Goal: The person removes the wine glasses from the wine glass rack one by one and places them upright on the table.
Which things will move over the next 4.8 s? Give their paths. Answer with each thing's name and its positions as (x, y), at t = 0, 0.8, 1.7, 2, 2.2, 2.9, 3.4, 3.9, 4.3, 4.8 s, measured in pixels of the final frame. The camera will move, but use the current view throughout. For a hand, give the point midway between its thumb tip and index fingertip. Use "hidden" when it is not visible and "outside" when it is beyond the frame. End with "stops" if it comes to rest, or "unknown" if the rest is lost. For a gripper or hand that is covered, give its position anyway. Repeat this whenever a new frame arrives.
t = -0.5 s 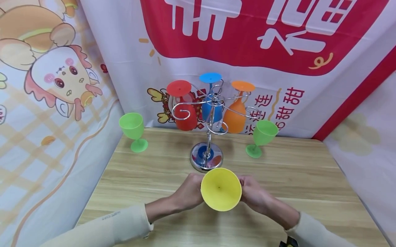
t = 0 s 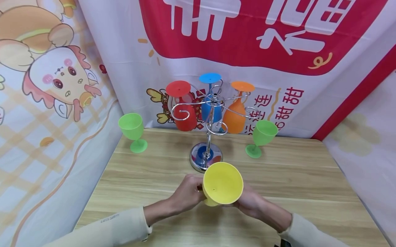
yellow plastic wine glass: (222, 185) (205, 178) (161, 157) (153, 147) (151, 145) (152, 142) (154, 140) stops
left hand: (214, 190) (197, 187) (162, 167) (156, 156) (154, 154) (155, 150) (156, 148) (155, 146) (154, 147) (147, 155)

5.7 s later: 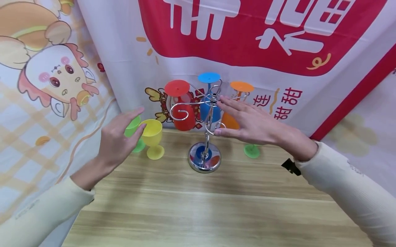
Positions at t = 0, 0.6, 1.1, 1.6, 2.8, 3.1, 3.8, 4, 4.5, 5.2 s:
red plastic wine glass: (183, 109) (183, 109) (183, 109) (182, 113) (190, 110) (191, 111) (190, 114) (187, 115) (176, 122) (167, 158)
left hand: (143, 118) (168, 97) (175, 96) (175, 94) (184, 88) (184, 89) (181, 93) (177, 94) (158, 99) (146, 134)

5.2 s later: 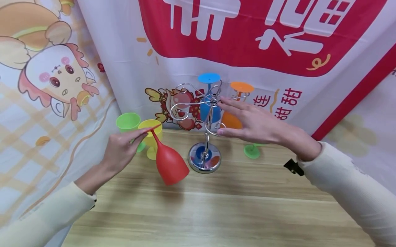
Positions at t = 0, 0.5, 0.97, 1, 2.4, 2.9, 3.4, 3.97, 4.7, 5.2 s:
red plastic wine glass: (168, 158) (181, 175) (194, 187) (196, 188) (240, 192) (242, 179) (257, 174) (273, 168) (292, 155) (290, 148)
left hand: (146, 134) (159, 150) (172, 162) (173, 163) (214, 182) (215, 182) (210, 189) (199, 128) (206, 88) (213, 91)
right hand: (216, 118) (235, 123) (255, 133) (256, 134) unknown

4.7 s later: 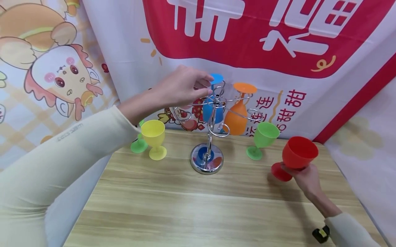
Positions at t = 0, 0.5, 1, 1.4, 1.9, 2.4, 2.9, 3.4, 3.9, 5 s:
red plastic wine glass: (296, 157) (292, 150) (288, 147) stops
orange plastic wine glass: (238, 114) (238, 114) (238, 114) (238, 114) (238, 114) (238, 114) (238, 114) (238, 114) (236, 119) (240, 123)
left hand: (210, 89) (217, 92) (218, 93) (219, 92) (218, 92) (217, 91) (218, 92) (218, 94) (217, 96) (209, 108)
right hand: (282, 161) (281, 155) (279, 153) (278, 152) (283, 154) (307, 154) (314, 131) (275, 109) (251, 100) (248, 104)

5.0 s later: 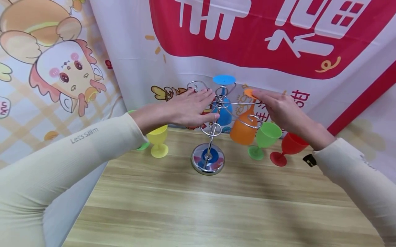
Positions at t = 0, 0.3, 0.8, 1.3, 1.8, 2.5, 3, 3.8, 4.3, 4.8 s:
orange plastic wine glass: (246, 122) (248, 124) (242, 126) (240, 123) (240, 120) (261, 128) (268, 142) (254, 176) (236, 183) (215, 169)
right hand: (252, 103) (255, 105) (247, 104) (243, 100) (245, 96) (268, 102) (280, 117) (264, 153) (241, 172) (221, 182)

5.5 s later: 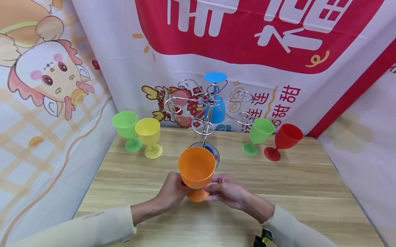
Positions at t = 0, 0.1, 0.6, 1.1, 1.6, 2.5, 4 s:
orange plastic wine glass: (197, 172) (195, 172) (180, 172) (157, 169) (141, 164) (127, 162) (125, 155)
left hand: (197, 181) (195, 181) (181, 179) (163, 176) (147, 171) (133, 170) (111, 155)
right hand: (199, 187) (198, 186) (201, 180) (213, 167) (238, 150) (257, 117) (219, 109)

